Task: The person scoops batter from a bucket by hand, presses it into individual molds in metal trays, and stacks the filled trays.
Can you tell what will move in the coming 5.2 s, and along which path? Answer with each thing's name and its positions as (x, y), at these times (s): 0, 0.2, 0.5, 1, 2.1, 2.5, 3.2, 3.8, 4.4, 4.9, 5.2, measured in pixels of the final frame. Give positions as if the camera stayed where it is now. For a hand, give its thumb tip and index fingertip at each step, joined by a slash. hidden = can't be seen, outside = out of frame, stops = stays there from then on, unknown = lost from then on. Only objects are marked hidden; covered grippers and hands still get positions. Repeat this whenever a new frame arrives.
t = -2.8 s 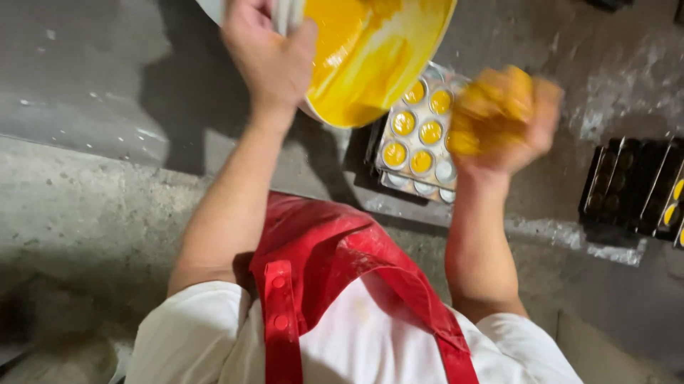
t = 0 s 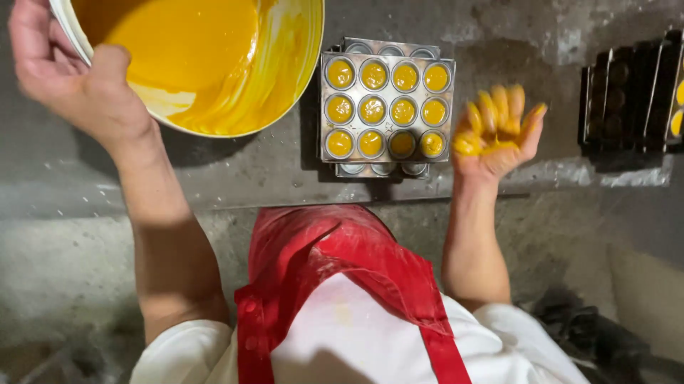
white plastic batter bucket: (187, 43) (212, 49) (238, 38) (258, 8) (258, 8) (258, 8) outside outside outside outside outside
metal twelve-cup mold tray: (387, 109) (387, 109) (387, 109) (458, 146) (543, 171) (462, 56) stops
left hand: (110, 56)/(69, 6) (141, 85)/(89, 25) (150, 85)/(106, 19) (68, 32)/(90, 4) (483, 181)/(477, 164) (451, 160)/(445, 142) outside outside outside outside outside
right hand: (532, 111)/(511, 122) (292, 87)/(275, 71) (279, 186)/(276, 116) (481, 186)/(498, 169) (550, 169)/(551, 170) (570, 141)/(552, 127) (359, 19)/outside (232, 96)/(209, 59) (178, 15)/(189, 42) outside outside

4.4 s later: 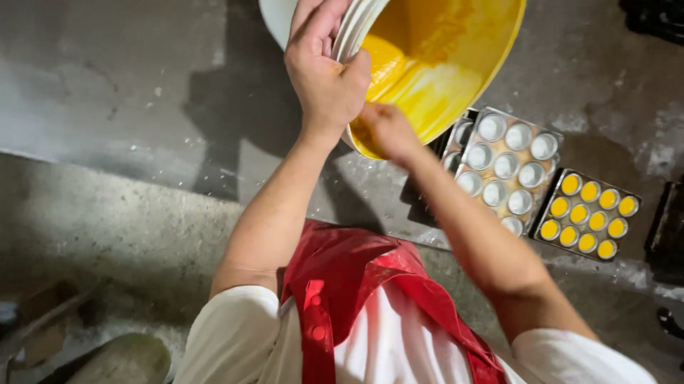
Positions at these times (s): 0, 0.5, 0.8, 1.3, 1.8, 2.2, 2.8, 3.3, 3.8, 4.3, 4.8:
white plastic batter bucket: (390, 48) (354, 64) (383, 64) (392, 52) (372, 60) (389, 65) (378, 57) (382, 76) (395, 75) (381, 69) (391, 73)
left hand: (357, 50)/outside (328, 45)/(310, 36) (335, 50)/(318, 47) (367, 65)/(359, 13) (372, 59)/(356, 16) (348, 53)/(333, 51) (373, 66)/(359, 26) (352, 62)/(336, 59) (369, 90)/(358, 44) (400, 74)/(387, 36) (351, 48)/(331, 52)
right hand: (360, 105)/(354, 121) (556, 152)/(559, 157) (593, 123)/(588, 141) (386, 69)/(387, 78) (598, 144)/(599, 167) (642, 138)/(619, 149) (382, 126)/(376, 135) (619, 140)/(622, 151) (448, 76)/(438, 81) (488, 123)/(475, 141) (541, 119)/(540, 126)

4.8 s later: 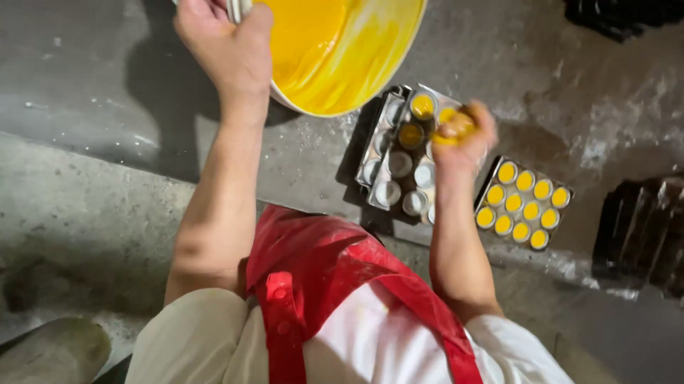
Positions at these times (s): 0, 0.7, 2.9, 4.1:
white plastic batter bucket: (315, 37) (303, 19) (319, 26) (324, 28)
left hand: (259, 1)/(233, 5) (305, 28)/outside outside outside/(252, 4)
right hand: (476, 94)/(475, 102) (338, 99)/(329, 112) (542, 88)/(505, 89) (521, 110)/(502, 126)

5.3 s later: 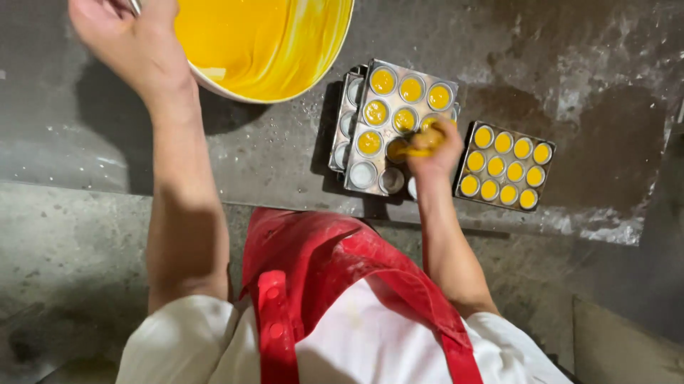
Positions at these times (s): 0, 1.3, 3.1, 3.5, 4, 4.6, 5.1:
white plastic batter bucket: (246, 32) (230, 29) hidden (299, 10) (311, 15) (307, 12) (244, 39)
left hand: outside (181, 25)/outside unknown
right hand: (448, 116)/(448, 123) (481, 161)/(488, 171) (465, 89)/(439, 107) (280, 122)/(295, 56) (351, 114)/(339, 76) (266, 77)/(265, 81) (443, 140)/(448, 145)

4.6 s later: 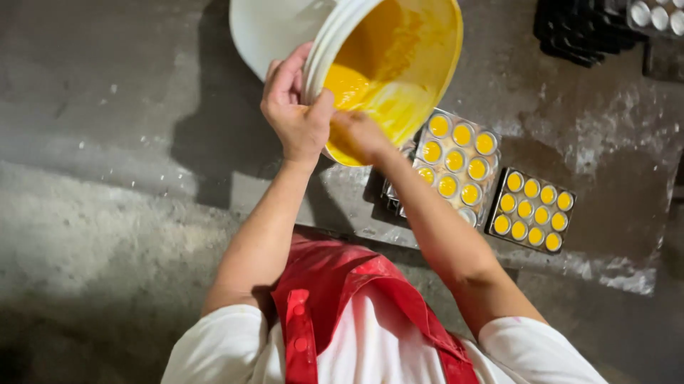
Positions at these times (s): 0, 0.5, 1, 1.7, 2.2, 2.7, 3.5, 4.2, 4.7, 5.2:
white plastic batter bucket: (353, 64) (306, 89) (333, 91) (349, 78) (322, 70) (289, 59) (347, 61) stops
metal twelve-cup mold tray: (450, 174) (450, 174) (450, 174) (450, 174) (450, 174) (450, 174) (514, 213) (508, 234) (545, 234) (597, 191)
left hand: (323, 89)/(309, 46) (265, 53)/(245, 63) (283, 61)/(258, 72) (344, 83)/(327, 52) unknown
right hand: (328, 126)/(325, 128) (494, 197)/(498, 201) (561, 161)/(528, 174) (366, 142)/(358, 151) (478, 199)/(479, 203) (413, 131)/(402, 121) (524, 256)/(539, 245) (534, 262)/(534, 252) (560, 252)/(567, 247) (584, 174)/(546, 155)

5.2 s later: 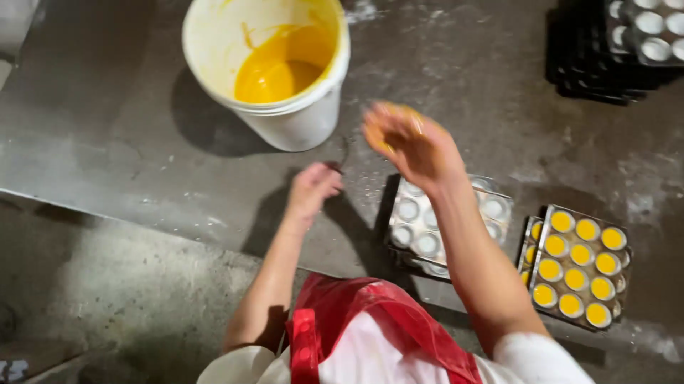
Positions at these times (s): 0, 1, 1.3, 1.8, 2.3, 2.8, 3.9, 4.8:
white plastic batter bucket: (273, 66) (312, 67) (292, 53) (320, 52) (311, 56) (292, 73) (284, 67) (302, 68)
left hand: (332, 177)/(335, 170) (278, 63)/(254, 20) (263, 54)/(243, 7) (267, 52)/(253, 14) (267, 55)/(247, 14) (233, 49)/(219, 52) (260, 50)/(235, 26) (255, 64)/(232, 32)
right hand: (414, 117)/(384, 110) (379, 77)/(391, 104) (362, 94)/(362, 114) (310, 122)/(313, 113) (300, 94)/(295, 106) (377, 77)/(383, 88) (336, 78)/(329, 94) (323, 59)/(331, 69)

